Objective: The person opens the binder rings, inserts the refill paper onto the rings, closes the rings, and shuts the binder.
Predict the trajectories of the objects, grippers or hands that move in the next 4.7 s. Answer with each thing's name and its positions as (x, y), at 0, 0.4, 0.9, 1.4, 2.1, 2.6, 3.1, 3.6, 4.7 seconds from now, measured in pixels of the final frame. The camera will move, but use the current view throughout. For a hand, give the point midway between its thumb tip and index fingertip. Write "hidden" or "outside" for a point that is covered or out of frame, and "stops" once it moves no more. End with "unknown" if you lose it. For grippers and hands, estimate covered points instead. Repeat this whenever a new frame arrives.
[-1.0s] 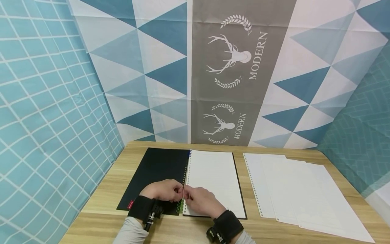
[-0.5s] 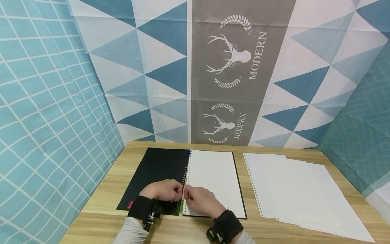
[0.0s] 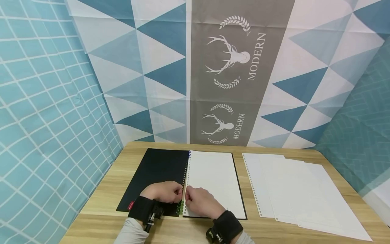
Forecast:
left hand: (174, 202) (184, 164) (184, 157) stops
right hand: (184, 203) (186, 166) (187, 157) stops

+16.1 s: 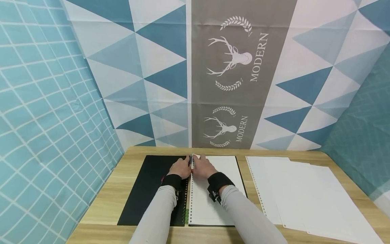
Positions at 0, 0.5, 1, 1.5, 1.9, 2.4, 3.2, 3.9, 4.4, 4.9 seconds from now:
left hand: (186, 162) (186, 162) (186, 164) (191, 182) (191, 191) (191, 200) stops
right hand: (188, 164) (188, 171) (188, 184) (202, 197) (203, 199) stops

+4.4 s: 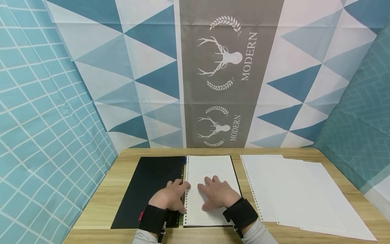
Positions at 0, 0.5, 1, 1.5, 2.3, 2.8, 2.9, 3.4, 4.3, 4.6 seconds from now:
left hand: (184, 202) (185, 202) (185, 202) (184, 202) (185, 194) (179, 160) (181, 158) (198, 156) (205, 157) unknown
right hand: (198, 201) (198, 201) (198, 201) (198, 201) (197, 196) (210, 163) (212, 159) (224, 151) (237, 148) (239, 147)

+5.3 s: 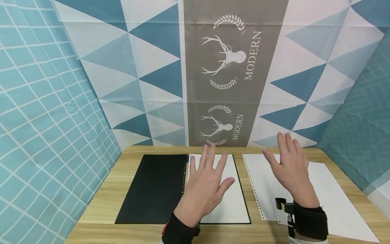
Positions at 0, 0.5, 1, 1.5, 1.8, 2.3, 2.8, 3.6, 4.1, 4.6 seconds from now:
left hand: (227, 166) (237, 174) (245, 181) (253, 190) (257, 196) (264, 210) (267, 223) (266, 233) (265, 236) (264, 236)
right hand: (271, 142) (291, 145) (314, 157) (321, 172) (329, 184) (333, 197) unknown

